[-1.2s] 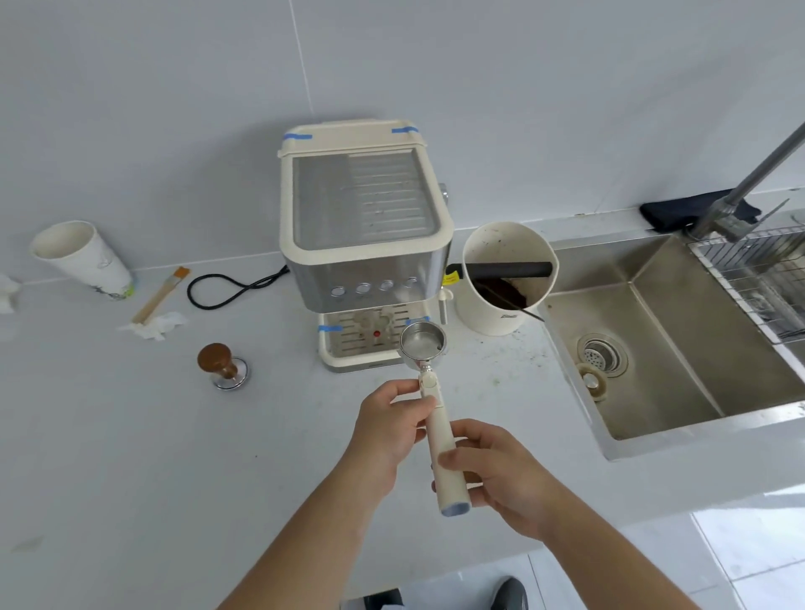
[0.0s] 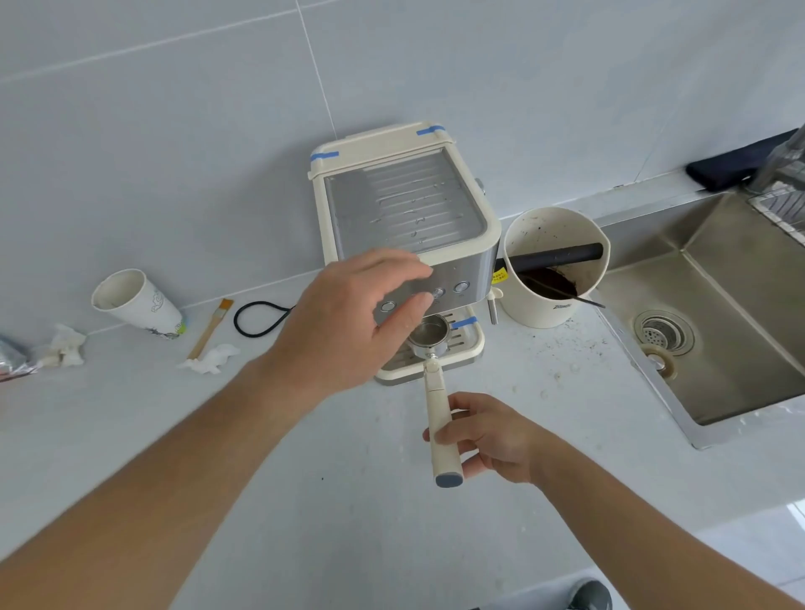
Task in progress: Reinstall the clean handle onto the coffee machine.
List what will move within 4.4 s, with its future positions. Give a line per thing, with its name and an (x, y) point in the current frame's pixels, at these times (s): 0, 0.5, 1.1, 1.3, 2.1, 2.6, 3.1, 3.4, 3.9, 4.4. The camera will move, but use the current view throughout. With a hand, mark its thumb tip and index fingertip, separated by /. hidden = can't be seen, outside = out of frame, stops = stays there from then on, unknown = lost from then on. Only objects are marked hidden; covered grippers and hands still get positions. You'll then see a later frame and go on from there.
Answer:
cream-handled portafilter: (436, 396) (425, 377) (408, 355) (404, 353) (367, 346) (350, 337) (402, 353) (402, 352) (429, 347) (430, 345)
left hand: (424, 290)/(426, 269) (446, 267)/(457, 211) (442, 265)/(455, 210) (443, 264)/(456, 210) (444, 263)/(457, 210) (445, 263)/(455, 210) (443, 265)/(455, 211) (445, 270)/(455, 211) stops
right hand: (435, 440)/(428, 417) (418, 412)/(412, 382) (398, 387)/(397, 354) (388, 384)/(391, 354) (337, 361)/(358, 338) (323, 348)/(347, 323) (384, 387)/(382, 347) (384, 367)/(382, 350) (413, 393)/(409, 361) (411, 383)/(411, 363)

